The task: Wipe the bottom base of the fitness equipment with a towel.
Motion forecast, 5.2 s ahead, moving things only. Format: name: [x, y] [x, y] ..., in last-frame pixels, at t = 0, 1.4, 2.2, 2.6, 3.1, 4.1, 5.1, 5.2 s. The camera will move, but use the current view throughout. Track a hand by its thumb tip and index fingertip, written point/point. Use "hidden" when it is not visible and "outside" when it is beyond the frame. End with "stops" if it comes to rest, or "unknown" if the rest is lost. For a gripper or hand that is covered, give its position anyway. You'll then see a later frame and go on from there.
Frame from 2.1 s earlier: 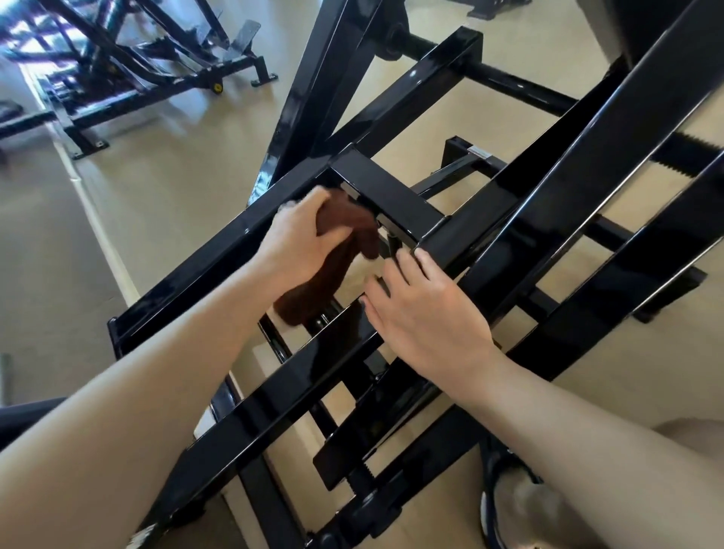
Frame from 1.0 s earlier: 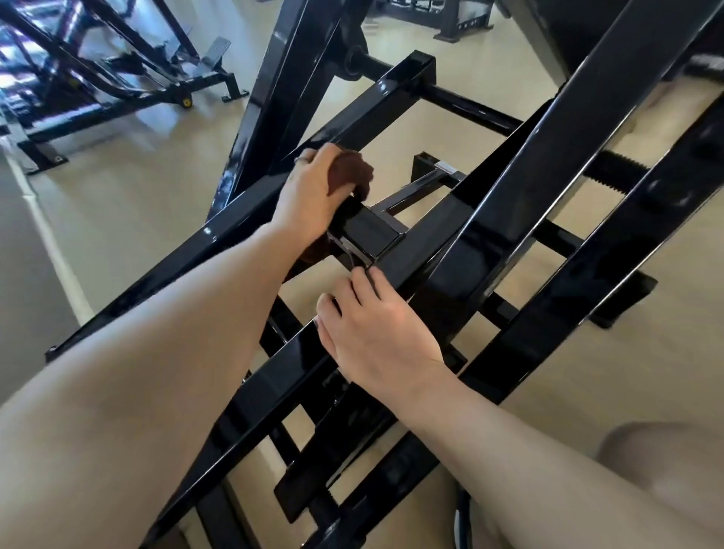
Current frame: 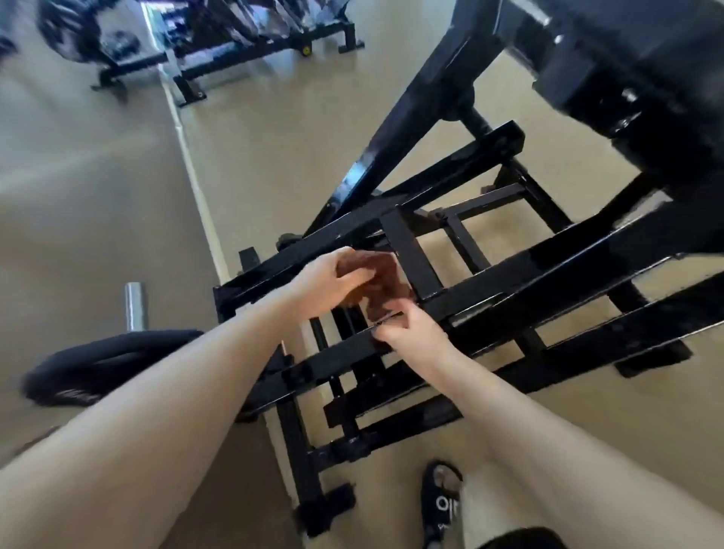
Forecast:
brown towel: [379, 281] hidden hidden hidden outside outside outside [2, 65]

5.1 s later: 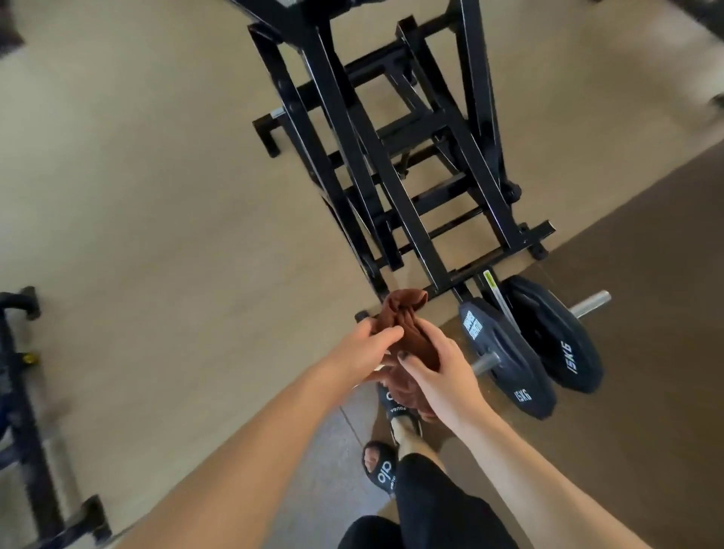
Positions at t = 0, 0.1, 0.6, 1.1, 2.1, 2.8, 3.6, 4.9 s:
brown towel: [407, 340] [402, 320] [384, 275] [400, 295] [454, 265] [427, 279] [355, 322] [397, 302]
left hand: [399, 323]/[396, 326] [392, 311]/[392, 315] [384, 277]/[381, 278] [381, 303]/[393, 293] [400, 301]/[395, 300] [373, 305]/[388, 288] [372, 306]/[393, 289] [376, 309]/[396, 290]
right hand: [401, 351]/[408, 318] [397, 333]/[404, 305] [378, 287]/[392, 271] [396, 303]/[406, 291] [450, 273]/[459, 264] [425, 287]/[433, 278] [357, 336]/[359, 322] [391, 315]/[400, 303]

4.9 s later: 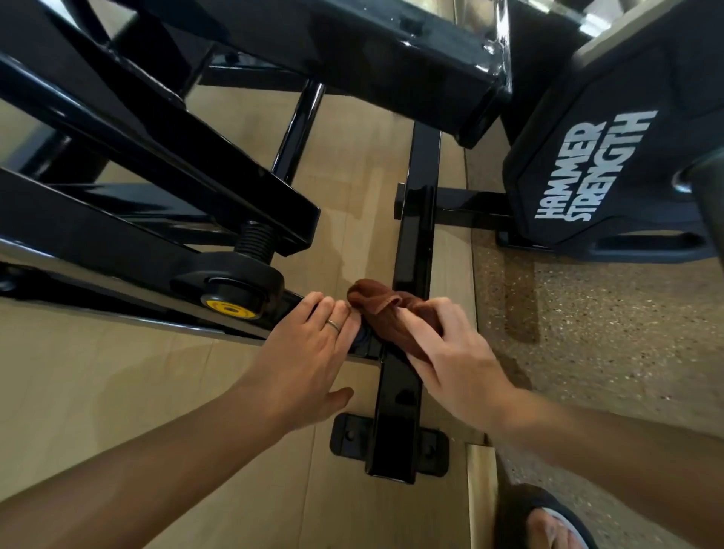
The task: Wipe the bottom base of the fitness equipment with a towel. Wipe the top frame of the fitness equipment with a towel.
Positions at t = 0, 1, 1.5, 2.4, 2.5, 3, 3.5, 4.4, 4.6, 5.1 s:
brown towel: [391, 316] [370, 351] [336, 334] [353, 327] [356, 325] [331, 331] [254, 277] outside outside outside
left hand: [370, 381]/[362, 294] [369, 343]/[386, 271] [317, 375]/[331, 326] [340, 333]/[344, 288] [342, 320]/[342, 280] [312, 350]/[334, 301] [195, 295]/[242, 217] outside outside outside
right hand: [410, 356]/[400, 310] [365, 329]/[349, 305] [393, 301]/[369, 286] [377, 289]/[376, 288] [378, 299]/[374, 298] [372, 319]/[365, 298] [353, 377]/[353, 307] [104, 253]/[160, 228] [112, 248]/[166, 236] [169, 264]/[185, 256]

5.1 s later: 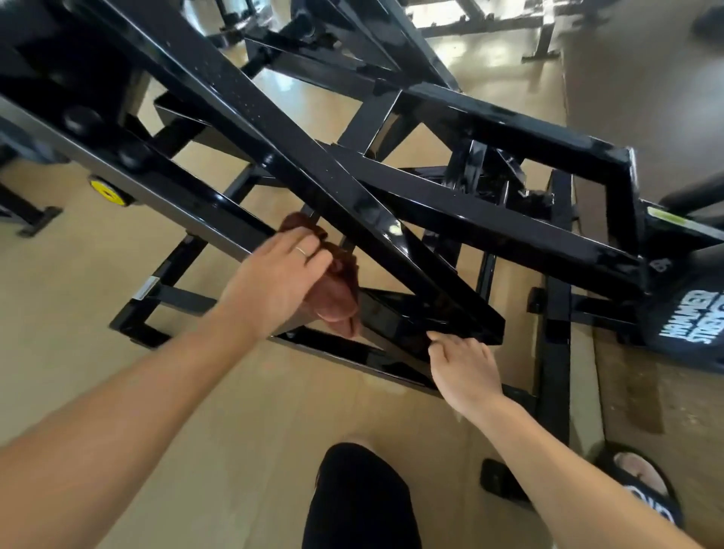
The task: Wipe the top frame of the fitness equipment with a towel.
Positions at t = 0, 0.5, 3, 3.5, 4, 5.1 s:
brown towel: [328, 281] [338, 284] [70, 63] [111, 121] [150, 175] [268, 259]
left hand: [297, 296]/[319, 256] [322, 308]/[340, 272] [9, 81]/outside unknown
right hand: [436, 350]/[429, 341] [354, 311]/[342, 286] [243, 275]/[234, 192] [245, 276]/[236, 194] [243, 274]/[235, 198] [309, 297]/[296, 265]

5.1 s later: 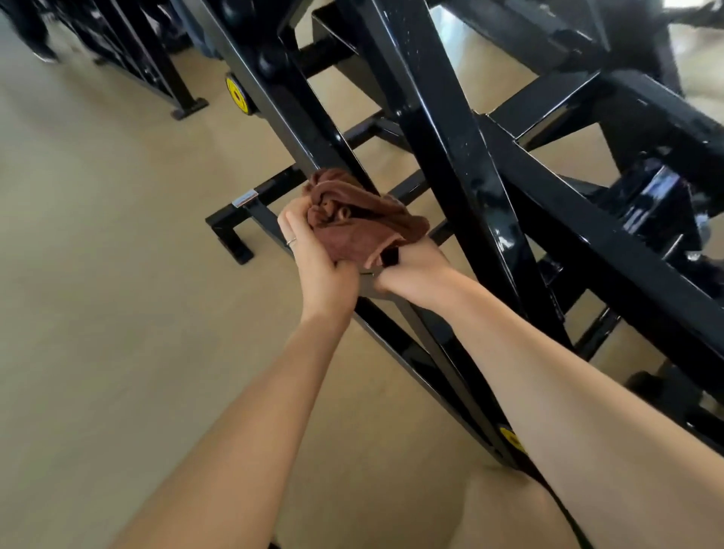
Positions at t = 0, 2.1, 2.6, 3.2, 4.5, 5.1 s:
brown towel: [359, 221] [430, 418] [423, 406] [397, 356] [518, 239] [472, 142]
left hand: [343, 237]/[322, 195] [426, 389]/[449, 377] [421, 383]/[444, 364] [389, 385]/[406, 341] [492, 260]/[539, 211] [442, 171]/[474, 103]
right hand: [383, 276]/[384, 236] [443, 340]/[472, 316] [444, 338]/[472, 319] [442, 338]/[471, 318] [608, 245]/[569, 231] [550, 252]/[515, 249]

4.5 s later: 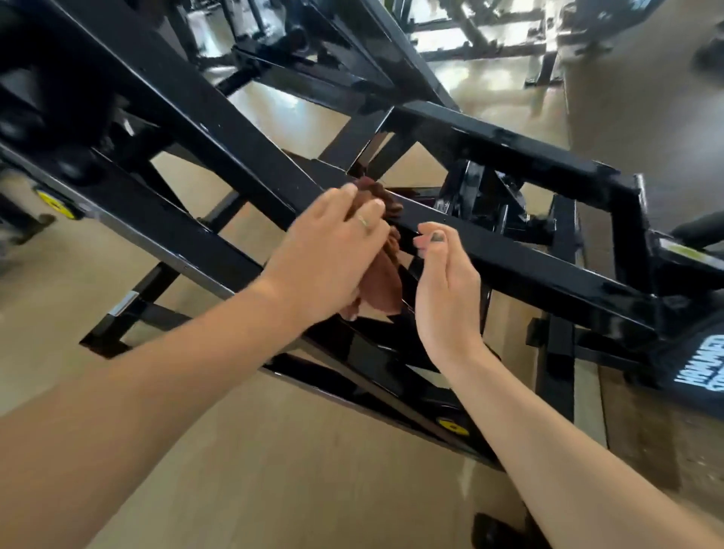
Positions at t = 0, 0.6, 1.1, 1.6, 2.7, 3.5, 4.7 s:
brown towel: [377, 251] [305, 186] [164, 57] [406, 278] [524, 229] [417, 214] [425, 224]
left hand: [364, 277]/[382, 224] [290, 217]/[292, 154] [143, 70]/outside [389, 291]/[409, 257] [498, 236]/[509, 193] [387, 220]/[394, 182] [399, 191]/[417, 163]
right hand: [435, 234]/[409, 232] [405, 253]/[385, 260] [352, 197]/[340, 213] [463, 293]/[451, 284] [671, 292]/[672, 278] [599, 252]/[609, 238] [524, 256]/[530, 229]

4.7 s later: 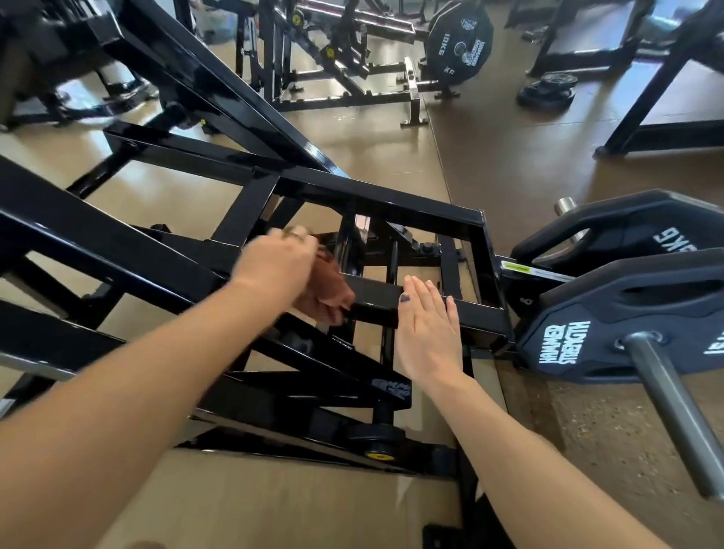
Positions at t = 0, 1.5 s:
brown towel: [321, 283] outside
left hand: [293, 259]/[305, 232] outside
right hand: [404, 298]/[406, 273] outside

